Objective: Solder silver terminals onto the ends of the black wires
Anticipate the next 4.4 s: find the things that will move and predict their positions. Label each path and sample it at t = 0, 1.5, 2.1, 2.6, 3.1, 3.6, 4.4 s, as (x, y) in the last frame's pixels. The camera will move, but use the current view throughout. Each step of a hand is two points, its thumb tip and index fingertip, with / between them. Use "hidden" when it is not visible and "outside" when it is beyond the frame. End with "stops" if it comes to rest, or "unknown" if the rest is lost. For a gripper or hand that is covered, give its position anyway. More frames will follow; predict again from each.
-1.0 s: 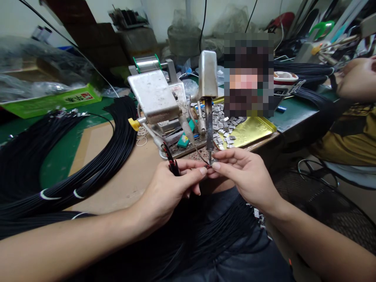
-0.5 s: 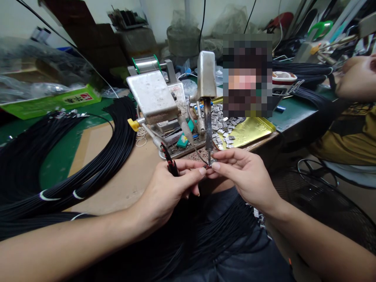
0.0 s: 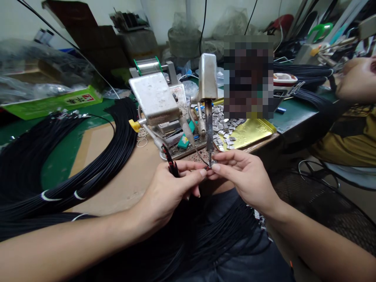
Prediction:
bunch of black wires: (174, 169) (176, 170) (176, 171) (186, 180) (201, 197) (191, 185) (182, 177)
small silver terminal: (211, 165) (213, 168) (213, 169) (242, 181) hidden hidden hidden
single black wire: (206, 169) (208, 171) (208, 172) (229, 189) hidden hidden hidden
single black wire: hidden hidden hidden hidden (203, 188) (215, 190) (213, 180)
left hand: (211, 170)/(209, 172) (214, 169)/(210, 172) (213, 171)/(211, 172) (215, 176)/(222, 182) (232, 201)/(221, 213) (228, 195)/(211, 201) (220, 186)/(214, 180)
right hand: (212, 169)/(214, 160) (213, 170)/(219, 166) (214, 171)/(219, 169) (255, 178)/(252, 169) (209, 195)/(201, 197) (218, 189)/(226, 190) (236, 137)/(228, 132)

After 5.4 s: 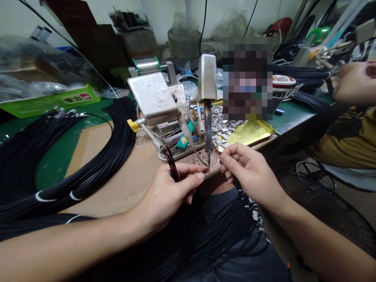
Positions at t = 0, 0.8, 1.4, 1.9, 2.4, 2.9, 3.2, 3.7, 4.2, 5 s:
bunch of black wires: (174, 172) (172, 170) (173, 168) (173, 169) (173, 171) (175, 173) (175, 173) (174, 173) (183, 182) (193, 193)
small silver terminal: (221, 158) (211, 167) (211, 166) (211, 166) (211, 169) (211, 170) (211, 170) (211, 171) (242, 190) hidden
single black wire: (205, 172) (206, 170) (206, 169) (206, 169) (206, 173) (206, 174) (206, 173) (206, 174) (230, 204) hidden
left hand: (210, 174)/(208, 173) (211, 172)/(209, 174) (211, 171)/(210, 174) (211, 171)/(210, 174) (212, 174)/(209, 175) (211, 173)/(208, 175) (212, 173)/(209, 175) (212, 174)/(209, 175) (215, 178)/(219, 184) (212, 177)/(219, 210)
right hand: (221, 156)/(223, 160) (211, 167)/(217, 163) (212, 166)/(215, 163) (213, 167)/(216, 162) (210, 173)/(218, 168) (211, 173)/(218, 169) (211, 173)/(219, 170) (210, 174)/(217, 170) (243, 189)/(243, 192) (207, 210)/(206, 229)

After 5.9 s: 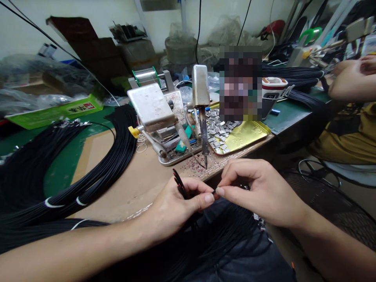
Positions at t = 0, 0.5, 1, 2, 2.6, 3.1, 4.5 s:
bunch of black wires: (183, 190) (186, 191) (180, 184) (173, 177) (171, 175) (171, 175) (173, 177)
small silver terminal: hidden hidden (227, 133) (209, 168) (208, 168) (209, 168) (209, 171)
single black wire: (214, 193) (218, 195) (210, 184) (203, 173) stops
left hand: (217, 196)/(215, 202) (224, 205)/(221, 197) (214, 191)/(213, 184) (204, 177)/(207, 175) (202, 175)/(204, 175) (205, 174)/(207, 176) (209, 176)/(207, 176)
right hand: (220, 188)/(224, 195) (230, 140)/(228, 141) (230, 134)/(229, 133) (210, 170)/(213, 164) (210, 170)/(211, 163) (210, 169)/(211, 163) (211, 173)/(211, 167)

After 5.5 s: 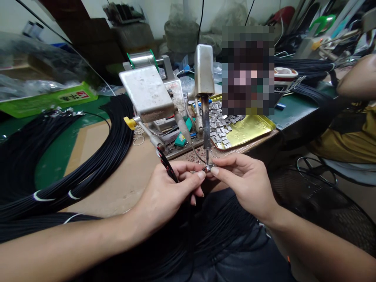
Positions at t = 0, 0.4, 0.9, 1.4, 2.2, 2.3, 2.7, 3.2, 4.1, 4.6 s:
bunch of black wires: (171, 172) (188, 186) (199, 195) (188, 190) (183, 180) (182, 179) (182, 180) (175, 173) (171, 168) (172, 168)
small silver terminal: (210, 168) (228, 183) hidden hidden hidden hidden hidden hidden hidden hidden
small silver terminal: hidden hidden hidden hidden hidden hidden (225, 138) (225, 146) (209, 164) (210, 163)
single black wire: (205, 172) (219, 188) hidden hidden hidden hidden hidden hidden hidden hidden
single black wire: hidden hidden (205, 181) (215, 185) (214, 180) (213, 179) (214, 180) (206, 171) (203, 167) (205, 166)
left hand: (211, 173)/(207, 173) (222, 189)/(222, 191) (229, 201)/(228, 213) (220, 190)/(218, 206) (217, 188)/(214, 185) (217, 189)/(214, 184) (216, 188)/(214, 182) (210, 176)/(210, 171) (207, 169)/(207, 171) (208, 169)/(208, 170)
right hand: (211, 171)/(213, 165) (226, 183)/(225, 189) (210, 186)/(211, 194) (219, 184)/(219, 185) (233, 139)/(229, 139) (229, 140)/(227, 141) (227, 139)/(225, 132) (227, 153)/(230, 145) (209, 164)/(212, 159) (210, 165)/(212, 159)

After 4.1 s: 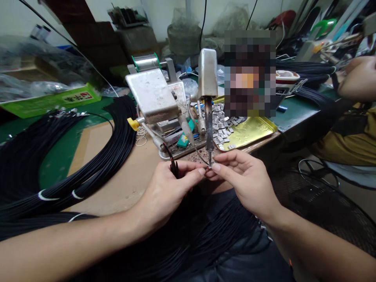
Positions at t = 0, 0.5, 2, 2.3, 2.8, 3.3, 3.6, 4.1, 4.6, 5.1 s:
bunch of black wires: (175, 169) (175, 169) (176, 171) (176, 171) (175, 171) (176, 172) (185, 182) (201, 196) (185, 182) (187, 189)
small silver terminal: (211, 165) (213, 164) (212, 168) (212, 167) (212, 168) (213, 169) (232, 186) hidden hidden hidden
single black wire: (206, 168) (208, 167) (207, 172) (207, 171) (208, 172) (208, 173) (226, 201) hidden hidden hidden
single black wire: hidden hidden hidden hidden hidden hidden hidden (205, 184) (214, 182) (213, 192)
left hand: (210, 170)/(210, 172) (211, 170)/(210, 171) (213, 173)/(210, 172) (214, 174)/(211, 174) (214, 173)/(211, 174) (214, 175)/(211, 174) (219, 181)/(220, 189) (233, 209)/(223, 214) (221, 184)/(210, 192) (230, 201)/(214, 211)
right hand: (212, 165)/(214, 160) (213, 166)/(215, 160) (211, 170)/(215, 164) (213, 167)/(215, 163) (212, 169)/(215, 163) (212, 172)/(216, 168) (232, 182)/(234, 184) (212, 195)/(209, 198) (220, 179)/(220, 181) (211, 186)/(221, 192)

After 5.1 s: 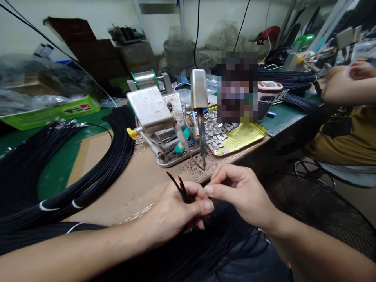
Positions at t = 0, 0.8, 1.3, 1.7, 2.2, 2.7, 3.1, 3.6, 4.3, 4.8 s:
bunch of black wires: (184, 193) (180, 188) (176, 182) (172, 177) stops
small silver terminal: hidden (225, 152) (221, 159) (208, 169) (206, 169) (207, 169) (207, 169) (206, 173) stops
single black wire: (208, 195) (211, 186) (202, 176) (202, 174) (202, 173) (201, 172) (202, 173) (201, 176) stops
left hand: (223, 203)/(210, 213) (213, 191)/(212, 188) (204, 179)/(203, 174) (204, 175)/(205, 179) (204, 174)/(204, 177) (204, 172)/(205, 177) (204, 173)/(204, 177) stops
right hand: (206, 189)/(214, 195) (229, 152)/(226, 152) (219, 157)/(222, 160) (207, 172)/(210, 166) (207, 170)/(208, 164) (208, 170)/(210, 165) (207, 170)/(210, 165) (205, 175)/(210, 171) stops

